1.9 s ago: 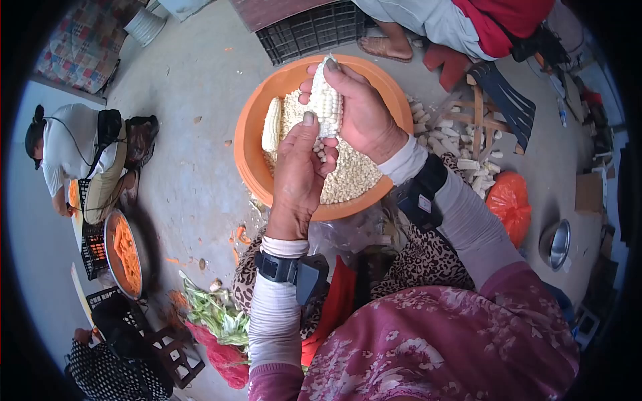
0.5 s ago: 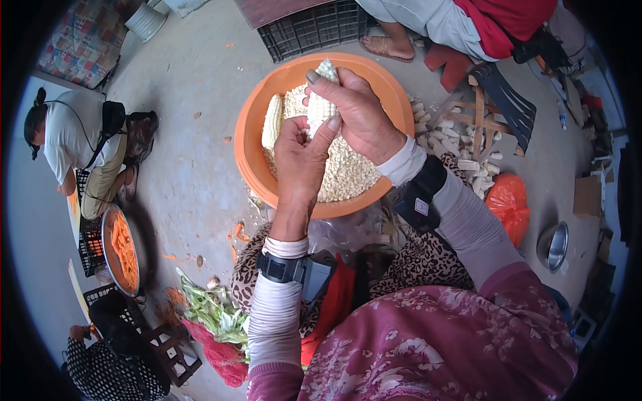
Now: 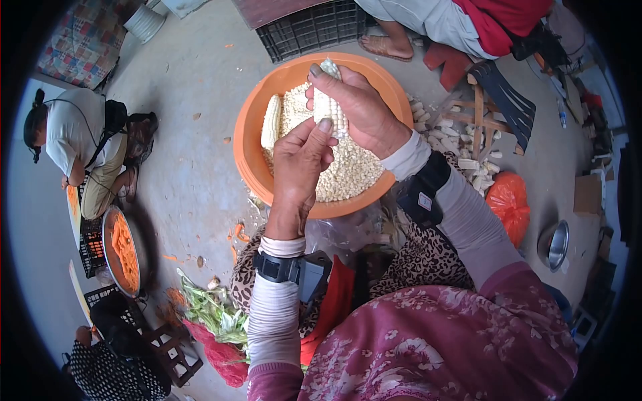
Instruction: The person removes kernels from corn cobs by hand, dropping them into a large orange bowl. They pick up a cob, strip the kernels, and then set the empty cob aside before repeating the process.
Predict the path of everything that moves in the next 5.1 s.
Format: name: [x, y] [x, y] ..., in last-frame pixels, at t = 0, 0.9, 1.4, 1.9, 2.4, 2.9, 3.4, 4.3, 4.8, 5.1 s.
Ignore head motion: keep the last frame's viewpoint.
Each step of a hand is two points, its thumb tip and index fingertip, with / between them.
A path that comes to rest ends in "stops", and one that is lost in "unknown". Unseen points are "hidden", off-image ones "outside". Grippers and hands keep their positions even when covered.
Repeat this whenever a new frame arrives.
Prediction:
left hand: [327, 122]/[333, 127] [336, 125]/[339, 136] [313, 108]/[331, 126] [319, 115]/[329, 118] [316, 115]/[323, 120] [313, 111]/[331, 116] [318, 115]/[328, 123] stops
right hand: [318, 69]/[314, 78] [321, 69]/[315, 75] [319, 73]/[311, 74] [329, 65]/[318, 70] [322, 66]/[316, 71] [330, 60]/[321, 69] [331, 63]/[318, 68] [323, 67]/[314, 70] [334, 57]/[320, 66] [328, 63]/[317, 69]

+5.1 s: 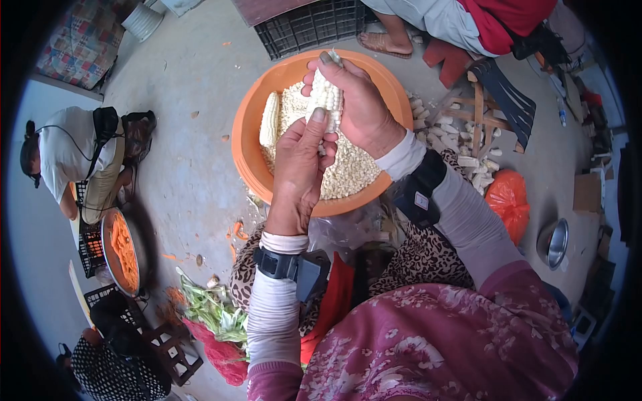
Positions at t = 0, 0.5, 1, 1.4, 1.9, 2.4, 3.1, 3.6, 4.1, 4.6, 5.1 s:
partly shelled white corn cob: [325, 93] [331, 91] [323, 95] [314, 99] [315, 99] [328, 102] [309, 99] [302, 103] [314, 101] [334, 100] [329, 106]
left hand: [318, 114]/[329, 122] [324, 130]/[312, 107] [327, 125]/[330, 109] [322, 125]/[320, 118] [318, 124]/[328, 120] [329, 132]/[330, 123] [314, 130]/[318, 121] [307, 131]/[311, 126] [315, 131]/[319, 121] [327, 119]/[337, 115] [323, 119]/[334, 126]
right hand: [326, 61]/[315, 67] [338, 53]/[323, 60] [321, 62]/[309, 73] [313, 104]/[332, 113] [336, 101]/[339, 115] [356, 66]/[354, 64] [312, 107]/[339, 116] [313, 112]/[330, 118] [394, 38]/[431, 11] [334, 81]/[318, 85] [328, 77]/[317, 93]

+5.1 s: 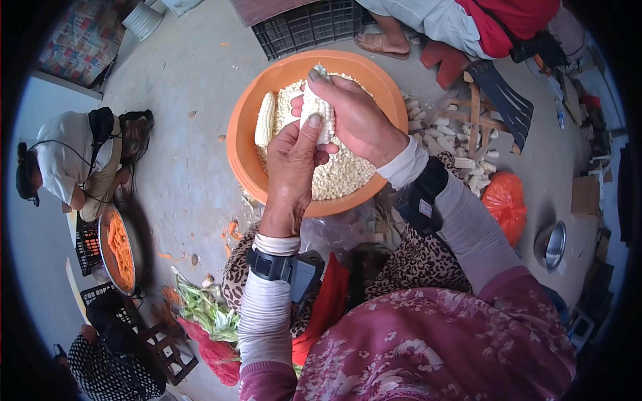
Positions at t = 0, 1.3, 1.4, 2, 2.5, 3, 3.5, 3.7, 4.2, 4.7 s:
left hand: [313, 117]/[324, 125] [299, 115]/[313, 113] [298, 112]/[313, 111] [303, 117]/[314, 117] [315, 112]/[321, 120] [306, 110]/[324, 121] [292, 109]/[319, 124] [275, 110]/[317, 121] [302, 117]/[315, 119] [299, 109]/[315, 122]
right hand: [317, 75]/[307, 92] [319, 68]/[305, 81] [317, 68]/[303, 81] [320, 69]/[307, 81] [312, 72]/[298, 87] [314, 70]/[305, 80] [311, 69]/[305, 85] [309, 75]/[294, 89] [315, 70]/[300, 86] [305, 80]/[290, 89]

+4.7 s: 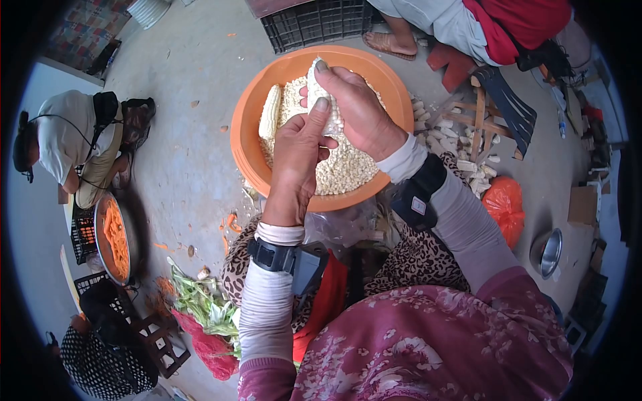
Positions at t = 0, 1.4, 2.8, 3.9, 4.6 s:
partly shelled white corn cob: [323, 97] [327, 95] [320, 97] [324, 88] [312, 89]
left hand: [314, 100]/[327, 114] [307, 98]/[329, 102] [328, 102]/[331, 116] [295, 107]/[305, 108] [296, 102]/[315, 102]
right hand: [321, 71]/[305, 79] [330, 63]/[314, 76] [320, 74]/[311, 83] [326, 61]/[314, 67] [316, 74]/[302, 84]

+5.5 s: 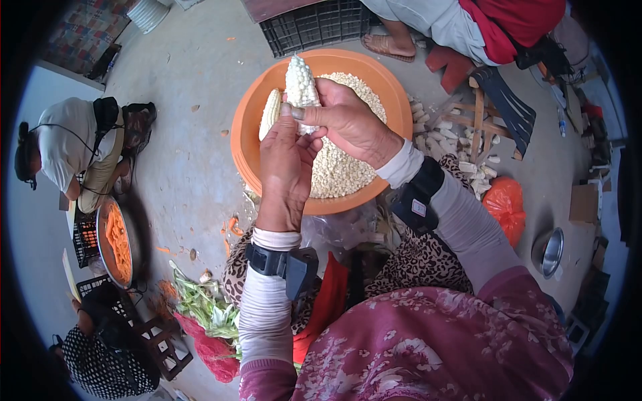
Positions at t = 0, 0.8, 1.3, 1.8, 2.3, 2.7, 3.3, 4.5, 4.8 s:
left hand: [284, 108]/[304, 107] [319, 119]/[318, 113] [320, 115]/[320, 113] [321, 119]/[320, 113] [316, 115]/[317, 114] [324, 118]/[317, 115] [314, 124]/[303, 120] stops
right hand: [299, 108]/[290, 95] [307, 87]/[297, 95] [309, 80]/[295, 92] [306, 88]/[294, 94] [308, 81]/[290, 89] [308, 77]/[299, 84] [306, 86]/[298, 84] [300, 88]/[294, 76] [305, 86]/[299, 89]

